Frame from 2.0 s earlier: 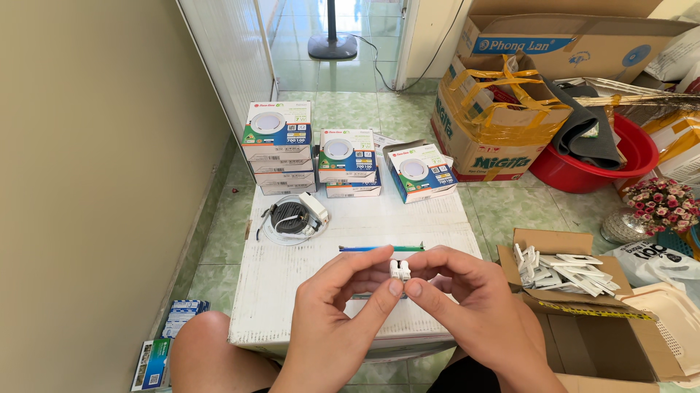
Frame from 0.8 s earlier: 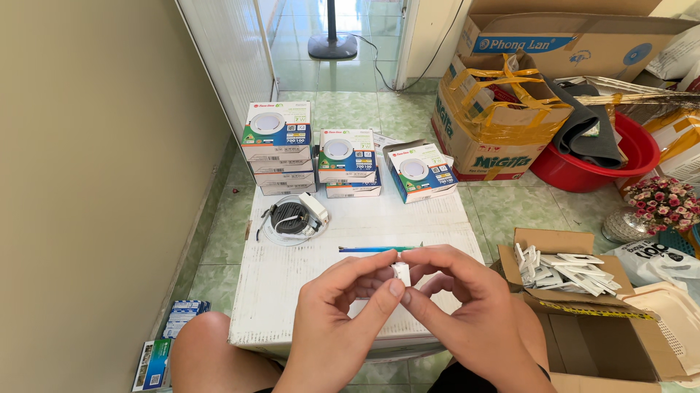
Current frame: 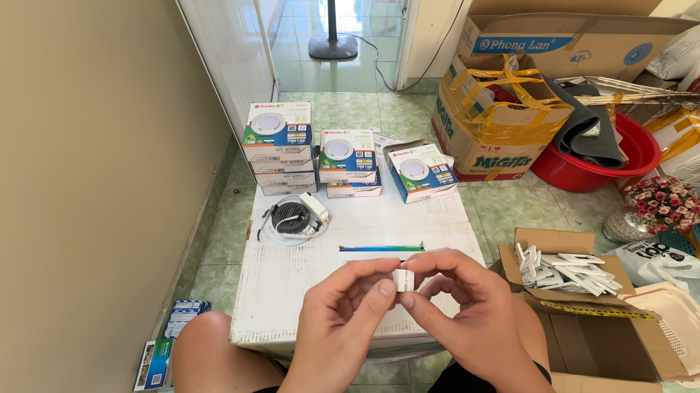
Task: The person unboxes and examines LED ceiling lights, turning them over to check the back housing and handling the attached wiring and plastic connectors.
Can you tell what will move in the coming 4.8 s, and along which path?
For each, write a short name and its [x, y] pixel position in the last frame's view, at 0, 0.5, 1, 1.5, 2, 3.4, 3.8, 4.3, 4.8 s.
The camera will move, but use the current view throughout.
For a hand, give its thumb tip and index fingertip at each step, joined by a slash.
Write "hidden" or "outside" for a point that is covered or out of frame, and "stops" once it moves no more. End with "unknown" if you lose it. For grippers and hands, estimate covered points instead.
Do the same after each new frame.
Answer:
white and blue LED light box: [378, 265] [378, 265] [378, 265] [378, 265] [378, 265] [379, 288] [382, 285] [381, 279] [378, 273]
left hand: [389, 288]/[399, 264] [395, 291]/[397, 266] [401, 292]/[397, 268] [405, 296]/[400, 274] [402, 296]/[397, 272] [353, 269]/[360, 273] [351, 267]/[358, 270] [349, 274]/[354, 252] [354, 271]/[361, 256]
right hand: [403, 298]/[408, 269] [404, 298]/[406, 269] [405, 296]/[411, 271] [404, 299]/[406, 274] [402, 300]/[402, 274] [408, 299]/[391, 292] [430, 294]/[411, 285] [411, 274]/[424, 247] [410, 268]/[404, 257]

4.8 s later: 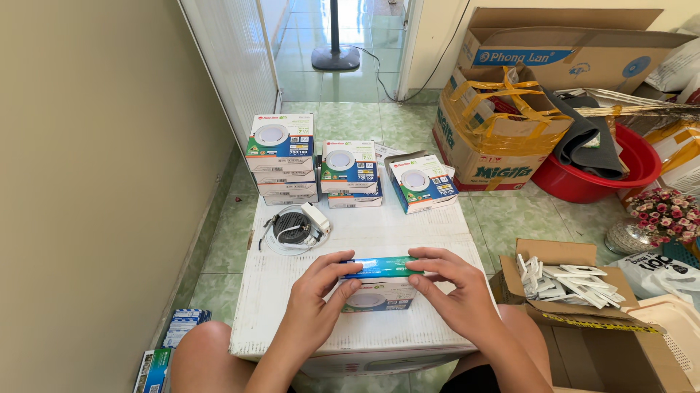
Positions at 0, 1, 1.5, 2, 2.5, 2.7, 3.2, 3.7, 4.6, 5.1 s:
white and blue LED light box: [380, 284] [380, 256] [357, 150] [348, 153] stops
round LED downlight with attached wire and driver: [292, 229] [292, 229] [292, 229] [292, 229] [294, 230] [302, 233] [340, 256] [342, 258] [339, 265] [341, 267]
left hand: [356, 283]/[363, 267] [326, 288]/[319, 268] [339, 299]/[335, 287] [339, 301]/[338, 290] [336, 302]/[337, 291] [336, 298]/[337, 291] [334, 274]/[324, 272] [332, 274]/[327, 268] [328, 287]/[327, 284] [320, 287]/[317, 286]
right hand: [412, 279]/[406, 268] [401, 269]/[397, 254] [376, 143]/[377, 158] [348, 163]/[350, 164] [312, 215]/[326, 224] [328, 231]/[342, 233] [374, 256]/[380, 256] [390, 281]/[422, 265] [379, 267]/[393, 258] [365, 256]/[362, 253]

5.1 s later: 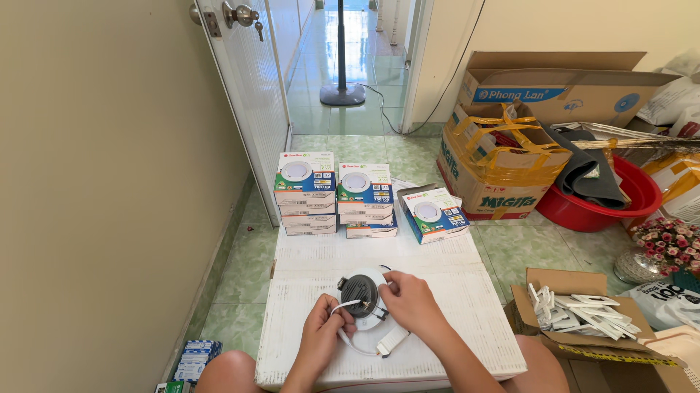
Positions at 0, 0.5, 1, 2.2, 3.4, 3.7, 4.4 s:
round LED downlight with attached wire and driver: [360, 297] [373, 276] [370, 262] [410, 268] [406, 256] [402, 256] [406, 271]
left hand: [340, 317]/[337, 316] [394, 312]/[349, 266] [358, 282]/[353, 255] [370, 284]/[371, 246] [368, 270]/[361, 253] [367, 267]/[363, 262] [368, 275]/[364, 248]
right hand: [384, 286]/[380, 283] [383, 269]/[386, 258] [435, 257]/[426, 242] [453, 279]/[455, 267] [438, 272]/[437, 253] [439, 265]/[439, 271] [434, 289]/[438, 262]

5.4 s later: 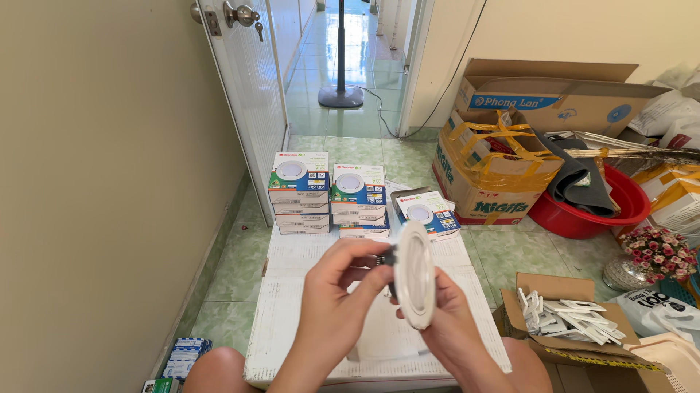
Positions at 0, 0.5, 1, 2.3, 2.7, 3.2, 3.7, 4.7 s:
round LED downlight with attached wire and driver: [412, 274] [399, 268] [378, 279] [399, 253] [400, 258] [409, 251] [399, 250] [400, 264]
left hand: [388, 270]/[388, 251] [353, 272]/[353, 244] [367, 281]/[363, 262] [381, 274]/[365, 258] [381, 269]/[370, 260] [388, 282]/[366, 228] [378, 259]/[361, 241] [360, 254]/[357, 250]
right hand: [400, 308]/[409, 274] [429, 287]/[434, 259] [412, 292]/[410, 267] [430, 272]/[443, 267] [429, 272]/[429, 260] [434, 282]/[448, 241] [434, 270]/[444, 231] [439, 262]/[433, 260]

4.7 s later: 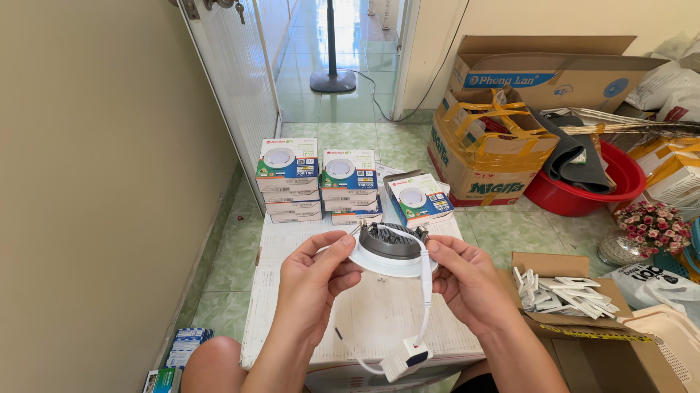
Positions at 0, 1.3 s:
left hand: [348, 240]/[347, 236] [379, 265]/[354, 243]
right hand: [430, 245]/[425, 244] [421, 260]/[428, 233]

